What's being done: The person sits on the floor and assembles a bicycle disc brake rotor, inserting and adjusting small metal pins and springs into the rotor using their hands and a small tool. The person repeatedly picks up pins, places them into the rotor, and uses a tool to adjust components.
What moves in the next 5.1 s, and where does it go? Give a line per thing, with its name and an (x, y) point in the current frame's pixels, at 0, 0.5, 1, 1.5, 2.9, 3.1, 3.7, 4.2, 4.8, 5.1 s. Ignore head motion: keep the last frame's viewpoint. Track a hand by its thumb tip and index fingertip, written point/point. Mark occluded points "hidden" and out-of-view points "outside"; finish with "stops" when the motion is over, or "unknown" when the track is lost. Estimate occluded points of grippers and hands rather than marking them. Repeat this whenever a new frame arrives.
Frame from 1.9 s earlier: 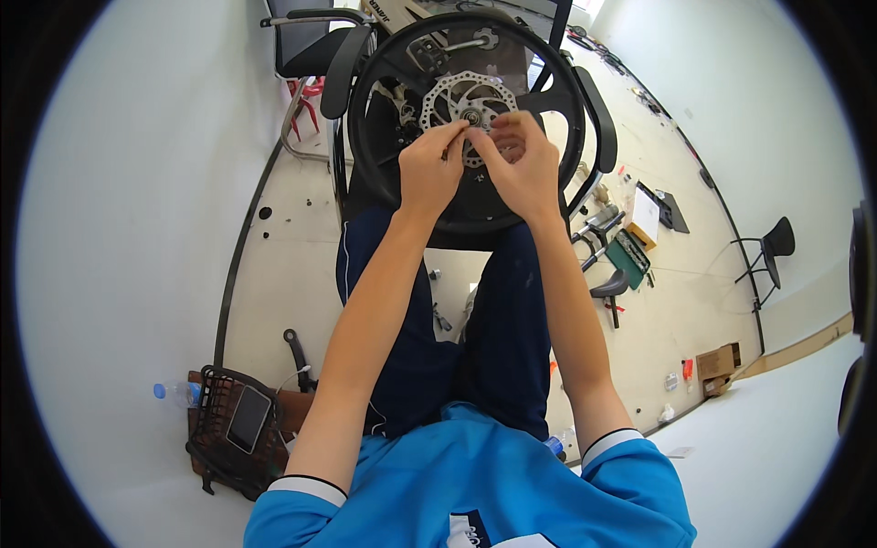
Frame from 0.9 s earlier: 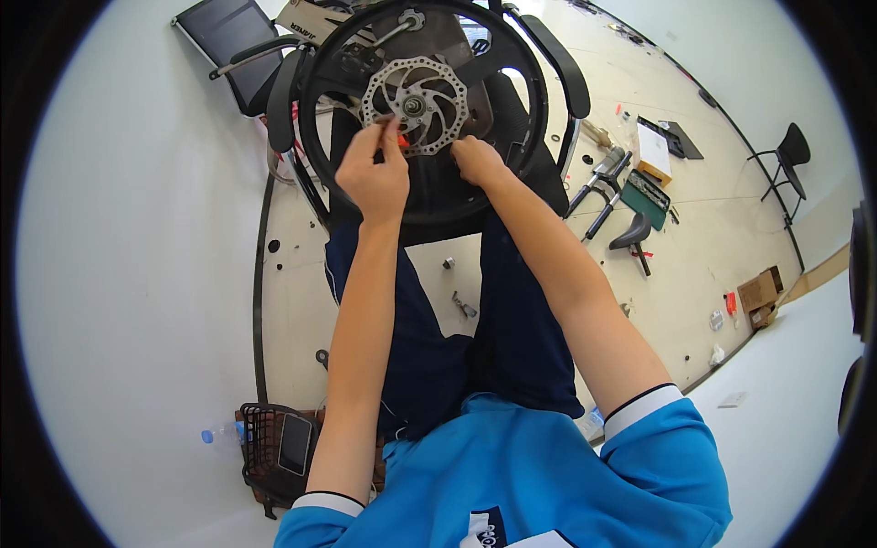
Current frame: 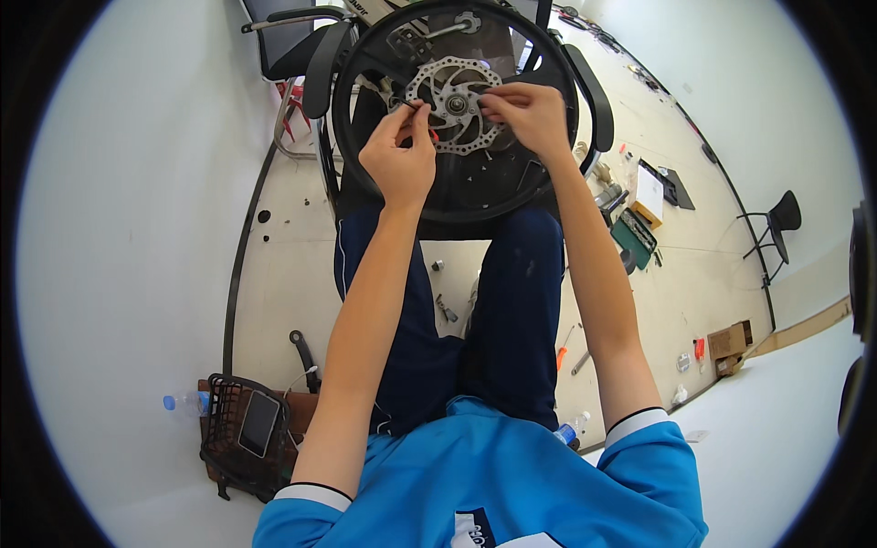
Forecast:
black L-shaped hex key: (412, 105) (415, 104) (419, 103) (417, 103) (419, 107) (423, 114) (406, 119) (445, 48) (449, 87) (451, 96)
small silver rotor bolt: (480, 97) (473, 91) (472, 91) (473, 89) (470, 91) (472, 98) (459, 94) (464, 100) (466, 101) hidden
left hand: (425, 106)/(421, 100) (425, 102)/(420, 97) (425, 106)/(425, 100) (426, 109)/(425, 104) (428, 109)/(425, 108) (428, 116)/(427, 113) (410, 120)/(410, 117) (446, 44)/(445, 38) (444, 83)/(448, 74) (447, 96)/(450, 87)
right hand: (491, 95)/(490, 92) (478, 91)/(473, 90) (479, 96)/(477, 91) (479, 97)/(474, 89) (474, 97)/(481, 90) (477, 102)/(477, 98) (465, 102)/(466, 97) (464, 106)/(474, 100) (472, 112)/(477, 101) (471, 111)/(473, 100)

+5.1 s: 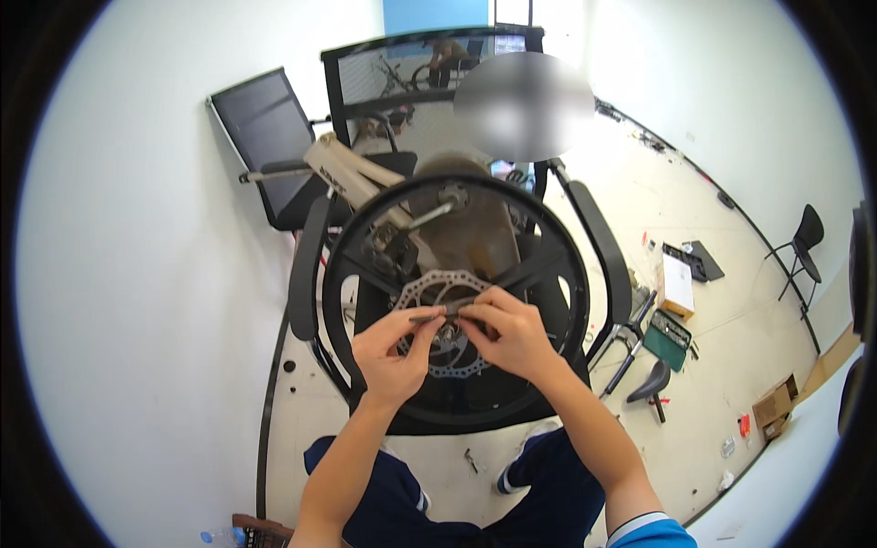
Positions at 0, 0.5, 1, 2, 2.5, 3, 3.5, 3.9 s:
black L-shaped hex key: (438, 316) (442, 318) (458, 324) (445, 343) (434, 340) (441, 340) (448, 351) (442, 361)
left hand: (433, 321)/(434, 311) (446, 325)/(445, 312) (452, 333)/(464, 319) (459, 329)/(462, 315) (452, 332)/(454, 314) (456, 332)/(450, 318) (450, 331)/(463, 317) (454, 339)/(454, 331)

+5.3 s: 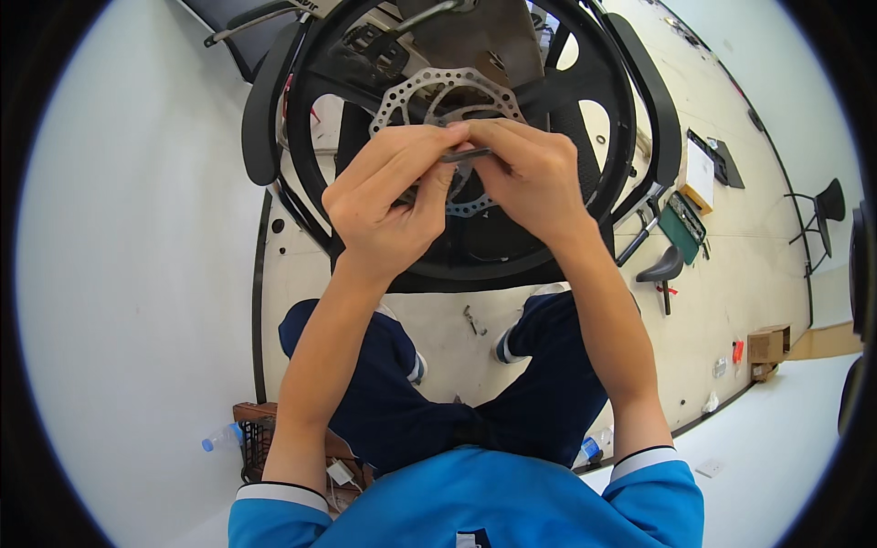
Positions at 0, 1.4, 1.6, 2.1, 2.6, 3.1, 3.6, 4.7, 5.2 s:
black L-shaped hex key: (466, 155) (509, 129) (498, 112) (474, 94) (452, 90) (499, 103) (562, 151) (572, 172) (568, 179)
small silver rotor bolt: hidden hidden hidden hidden hidden hidden hidden (426, 150) (419, 118)
left hand: (448, 148)/(449, 132) (449, 141)/(462, 127) (447, 139)/(457, 125) (456, 134)/(455, 123) (466, 131)/(456, 124) (467, 133)/(464, 126) (490, 184)/(502, 177) (423, 166)/(422, 150) (409, 125)/(412, 112)
right hand: (464, 144)/(459, 130) (565, 128)/(562, 118) (552, 96)/(548, 88) (506, 54)/(490, 48) (461, 51)/(448, 43) (537, 80)/(534, 78) (579, 192)/(578, 186) (600, 188)/(582, 193) (594, 190)/(576, 191)

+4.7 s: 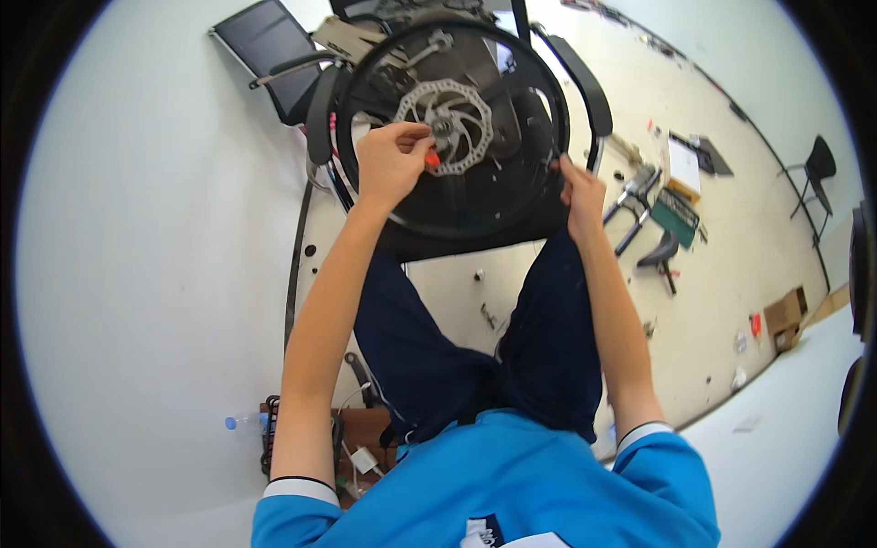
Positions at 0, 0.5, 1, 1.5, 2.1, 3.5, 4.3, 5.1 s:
black L-shaped hex key: (539, 148) (538, 155) (530, 129) (453, 90) (428, 112) stops
left hand: (431, 144)/(430, 136) (421, 127)/(421, 120) (425, 126)/(427, 118) (430, 126)/(427, 118) (429, 125)/(425, 120) (428, 129)/(425, 124) (426, 125)/(421, 119) (427, 124)/(424, 117)
right hand: (561, 154)/(551, 164) (559, 158)/(547, 164) (547, 132)/(530, 138) (439, 101)/(439, 101) (428, 118)/(435, 118) (428, 125)/(434, 124) (421, 120)/(437, 120) (426, 115)/(429, 111)

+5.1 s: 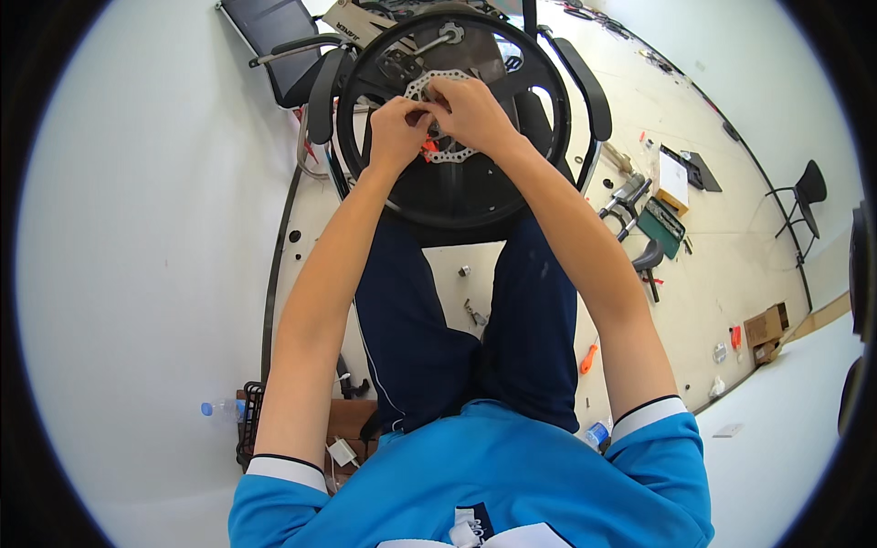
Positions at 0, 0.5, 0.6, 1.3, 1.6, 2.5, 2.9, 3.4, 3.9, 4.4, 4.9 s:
black L-shaped hex key: (429, 96) (431, 92) (432, 82) (425, 88) (430, 82) (425, 82) (410, 91) (407, 97) (411, 96) (407, 96) (421, 104)
left hand: (429, 112)/(427, 105) (426, 114)/(426, 109) (425, 111)/(427, 105) (425, 108)/(422, 102) (427, 107)/(427, 99) (427, 104)/(423, 96) (427, 105)/(426, 101) (424, 108)/(421, 104) (424, 108)/(421, 105) (408, 83)/(398, 100) (413, 94)/(404, 126)
right hand: (430, 102)/(434, 98) (427, 104)/(440, 101) (426, 99)/(430, 93) (423, 100)/(423, 89) (426, 93)/(425, 84) (415, 96)/(425, 86) (424, 97)/(414, 88) (414, 104)/(411, 90) (411, 103)/(414, 91) (414, 101)/(411, 90) (412, 107)/(411, 101)

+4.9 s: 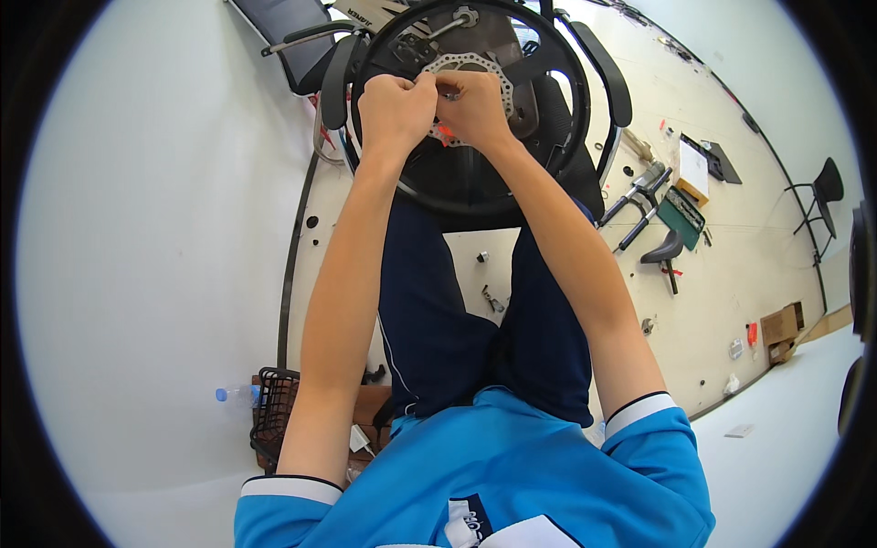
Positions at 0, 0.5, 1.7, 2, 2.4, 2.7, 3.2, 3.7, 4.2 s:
black L-shaped hex key: (436, 88) (439, 86) (558, 154) (546, 133) (536, 130) (543, 128) (518, 120) (511, 131) (500, 60)
small silver rotor bolt: hidden hidden (530, 179) (443, 87) (455, 83) stops
left hand: (427, 77)/(419, 110) (434, 76)/(428, 106) (523, 178)/(522, 175) (444, 90)/(444, 91) (453, 85)/(444, 81) (455, 81)/(446, 78) stops
right hand: (426, 91)/(426, 85) (430, 96)/(430, 89) (554, 136)/(550, 137) (543, 137)/(539, 139) (539, 137)/(536, 135) (542, 139)/(538, 138) (529, 126)/(522, 131) (515, 131)/(504, 141) (498, 42)/(496, 54)

